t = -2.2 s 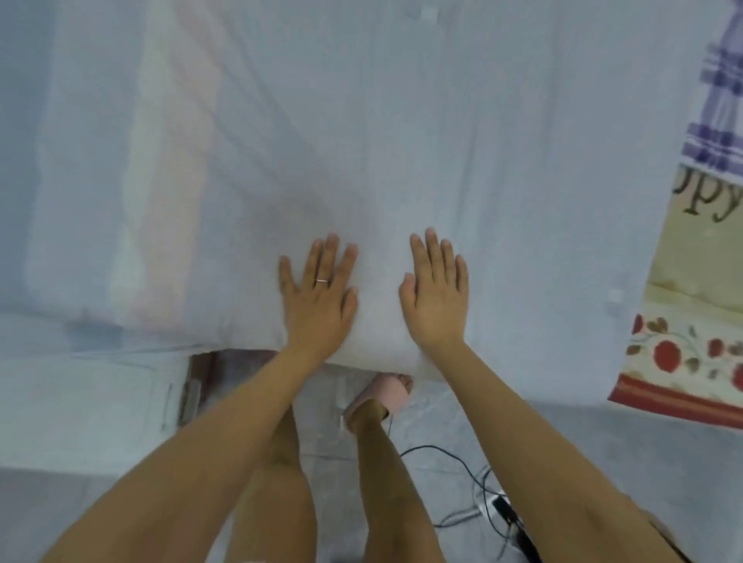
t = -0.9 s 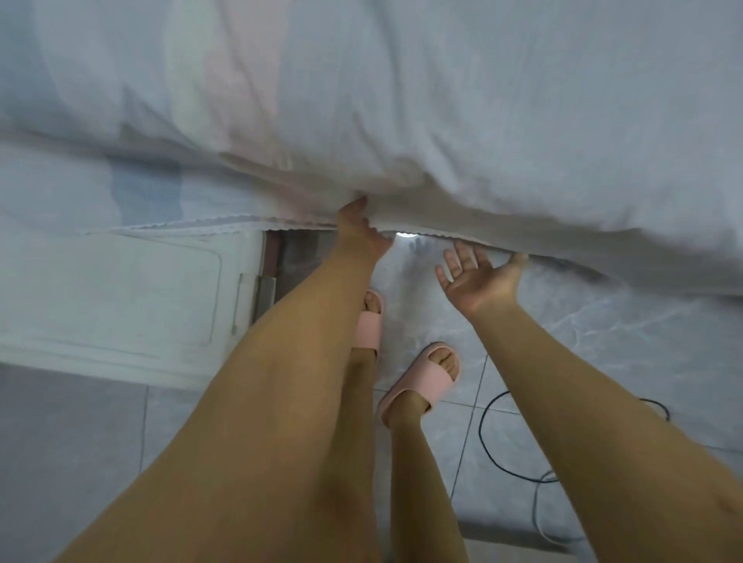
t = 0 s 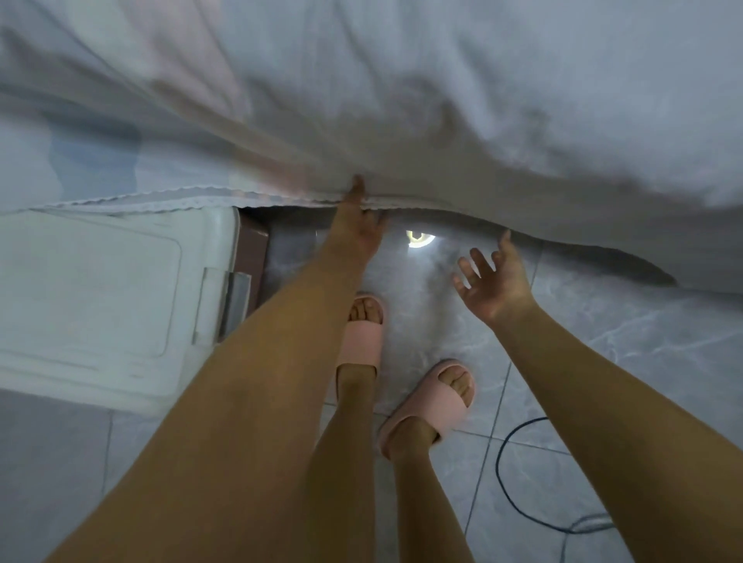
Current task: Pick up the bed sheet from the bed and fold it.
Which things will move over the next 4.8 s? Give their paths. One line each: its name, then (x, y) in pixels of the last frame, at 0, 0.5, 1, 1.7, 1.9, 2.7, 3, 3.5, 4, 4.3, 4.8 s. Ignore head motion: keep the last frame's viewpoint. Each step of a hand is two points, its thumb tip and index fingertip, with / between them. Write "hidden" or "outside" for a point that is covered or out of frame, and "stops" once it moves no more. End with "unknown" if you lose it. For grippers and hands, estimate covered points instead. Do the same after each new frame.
light blue striped bed sheet: (406, 81) (383, 132) (402, 83) outside outside hidden hidden hidden hidden hidden hidden
left hand: (366, 174)/(376, 182) (324, 283)/(295, 276) (312, 267)/(258, 234) (190, 181)/(166, 186) (99, 237)/outside unknown
right hand: (499, 230)/(479, 245) (452, 301)/(448, 309) (484, 332)/(482, 319) outside/(711, 257) (668, 376)/(666, 347) unknown

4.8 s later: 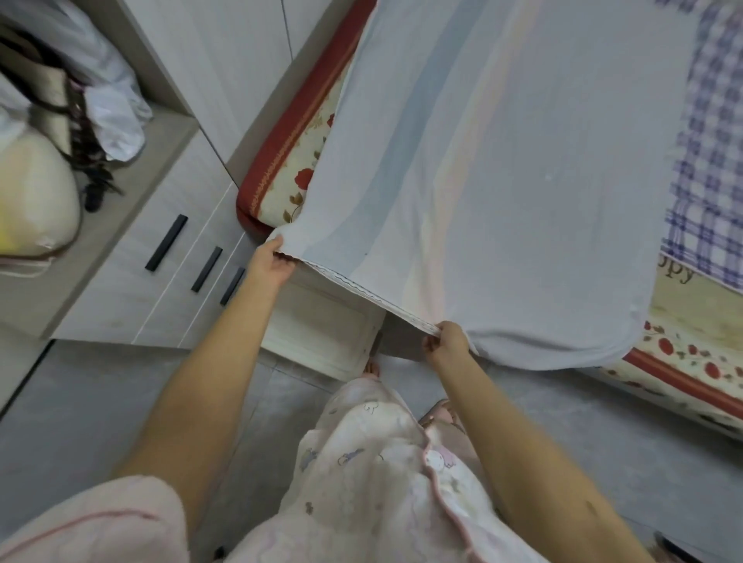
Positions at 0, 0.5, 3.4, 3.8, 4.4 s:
light blue striped bed sheet: (511, 151) (509, 147) (616, 156) (631, 134) (624, 119)
left hand: (283, 240)/(289, 235) (269, 249)/(279, 238) (462, 233)/(451, 234) (474, 218)/(463, 217) (477, 207)/(472, 211)
right hand: (433, 331)/(435, 327) (440, 340)/(446, 335) (538, 358)/(551, 360) (582, 371)/(586, 378) (691, 342)/(697, 349)

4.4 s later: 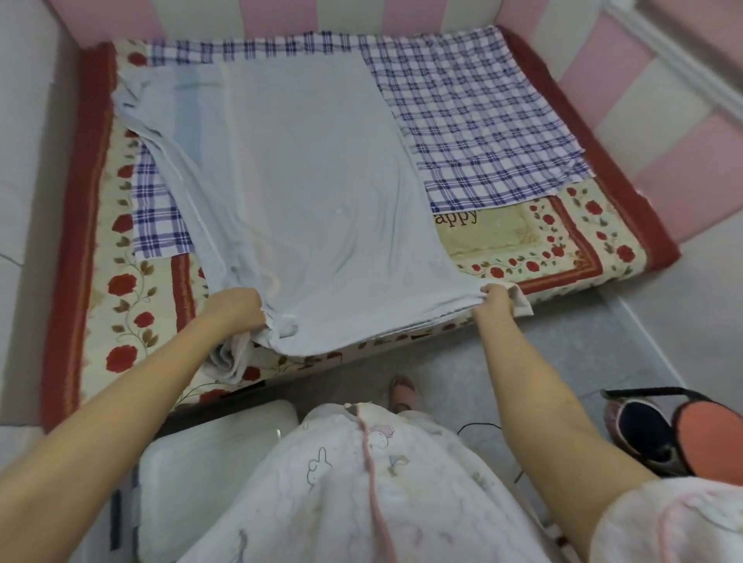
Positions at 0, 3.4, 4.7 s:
light blue striped bed sheet: (308, 186) outside (281, 219)
left hand: (255, 315)/(251, 323) outside (176, 408)/(164, 414)
right hand: (476, 290)/(485, 290) outside (430, 308)/(439, 311)

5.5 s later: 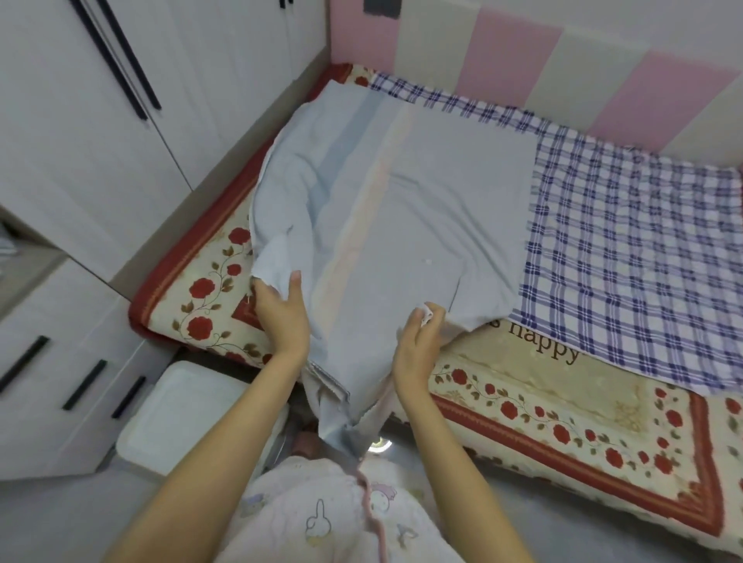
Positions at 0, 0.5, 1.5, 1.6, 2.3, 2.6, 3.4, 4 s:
light blue striped bed sheet: (389, 226) (381, 201) (395, 218) (395, 221) (395, 221) (393, 219) (392, 235) (412, 218)
left hand: (295, 272)/(282, 266) (367, 295)/(370, 279) (377, 329)/(426, 296) (373, 328)/(428, 298) (367, 328)/(425, 298) (366, 328)/(419, 299) (314, 361)/(306, 341) (344, 185)/(344, 187)
right hand: (419, 308)/(416, 307) (380, 286)/(372, 290) (440, 301)/(426, 308) (444, 297)/(437, 303) (429, 292)/(425, 302) (410, 298)/(419, 302) (416, 420)/(450, 409) (510, 289)/(506, 293)

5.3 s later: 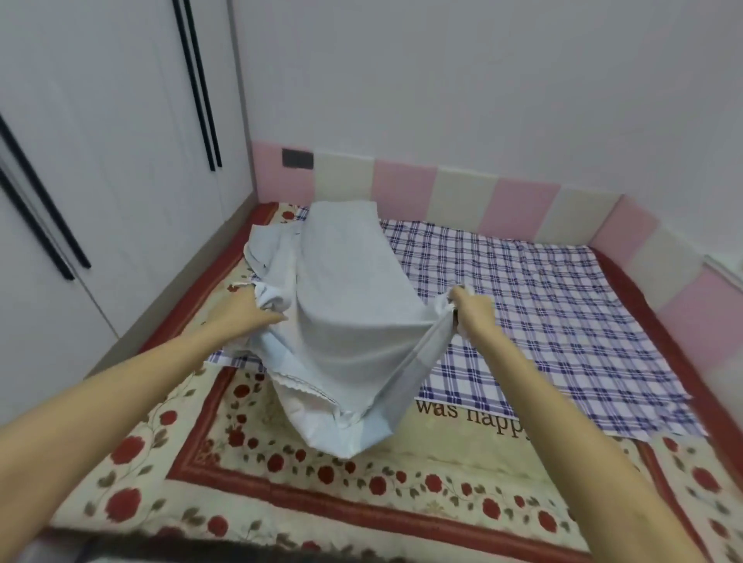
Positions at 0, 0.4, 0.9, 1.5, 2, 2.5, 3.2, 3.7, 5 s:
light blue striped bed sheet: (348, 319) (351, 358) (330, 354) (291, 366) (263, 326) (288, 317) (344, 301) (321, 317) (318, 371)
left hand: (282, 319)/(268, 310) (279, 289)/(290, 271) (245, 315)/(229, 307) (168, 455)/(117, 435) (275, 384)/(278, 376) (299, 347)/(308, 347) (365, 318)/(365, 320) (345, 309)/(347, 310) (355, 421)/(352, 421)
right hand: (452, 297)/(454, 307) (395, 303)/(390, 306) (433, 311)/(434, 323) (339, 391)/(342, 401) (296, 357)/(298, 363) (325, 355)/(318, 341) (379, 315)/(374, 332) (388, 343)/(388, 343) (353, 439)/(351, 447)

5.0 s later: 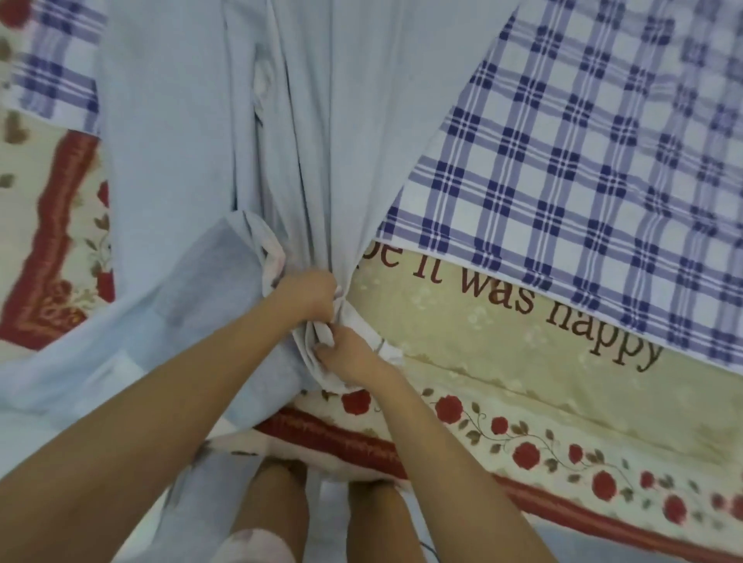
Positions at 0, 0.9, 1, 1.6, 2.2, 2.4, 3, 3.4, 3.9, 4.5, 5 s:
light blue striped bed sheet: (255, 186) (287, 104) (290, 101) (318, 94) (267, 124) (162, 115) hidden hidden hidden hidden hidden
left hand: (328, 306)/(323, 308) (426, 96)/(426, 101) (419, 108)/(421, 112) (403, 137)/(399, 139) (405, 107)/(422, 106) (420, 117)/(477, 75) unknown
right hand: (317, 344)/(313, 353) (437, 186)/(442, 184) (450, 164)/(462, 163) (491, 50)/(487, 43) (433, 87)/(414, 90) (493, 38)/(450, 23) unknown

